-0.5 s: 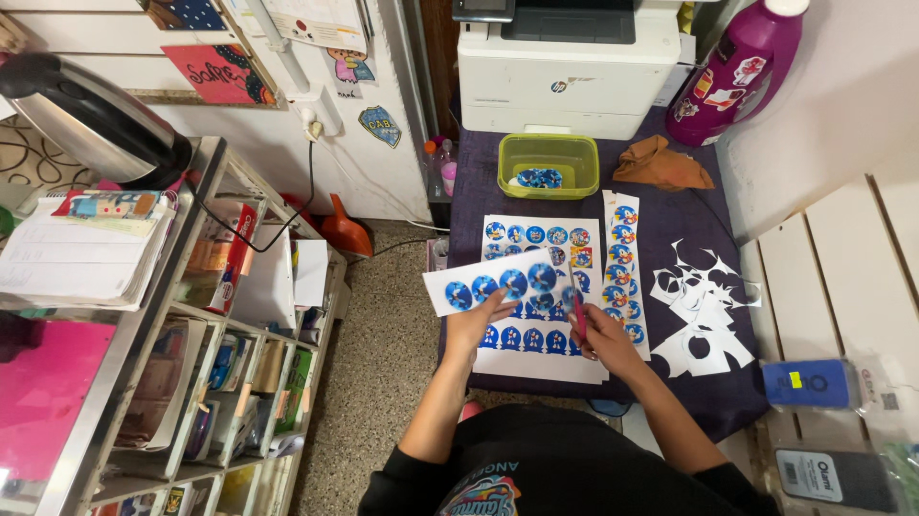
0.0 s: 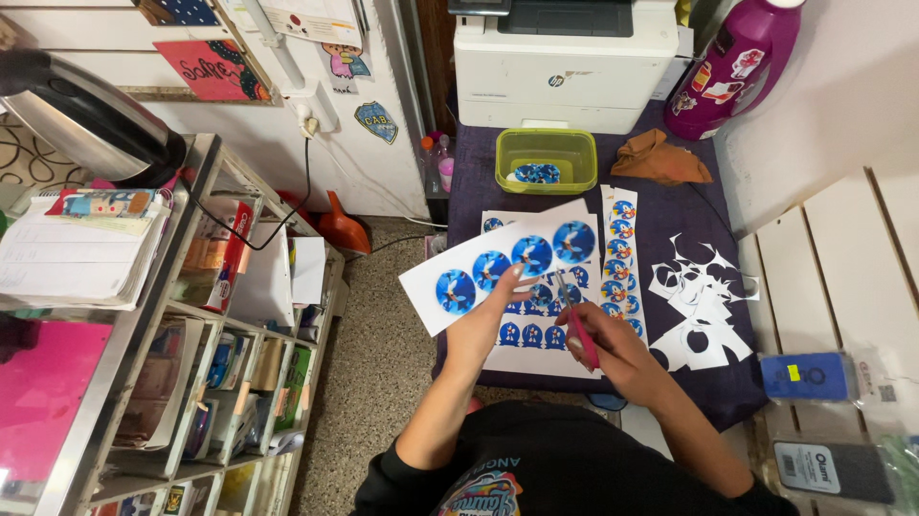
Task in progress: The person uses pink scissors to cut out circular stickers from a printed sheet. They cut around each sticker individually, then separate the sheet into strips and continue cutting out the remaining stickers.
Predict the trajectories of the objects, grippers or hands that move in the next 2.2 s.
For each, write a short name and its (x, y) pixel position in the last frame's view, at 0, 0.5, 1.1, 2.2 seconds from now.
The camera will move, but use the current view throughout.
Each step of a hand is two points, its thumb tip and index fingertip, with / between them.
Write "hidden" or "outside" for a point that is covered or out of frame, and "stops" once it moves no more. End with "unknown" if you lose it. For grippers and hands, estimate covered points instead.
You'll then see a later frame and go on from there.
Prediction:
white paper strip with four blue round stickers: (504, 267) (517, 276) (517, 280) (529, 289)
left hand: (527, 266)/(529, 263) (548, 277)/(544, 271) (544, 281)/(538, 271) (557, 287)/(554, 286)

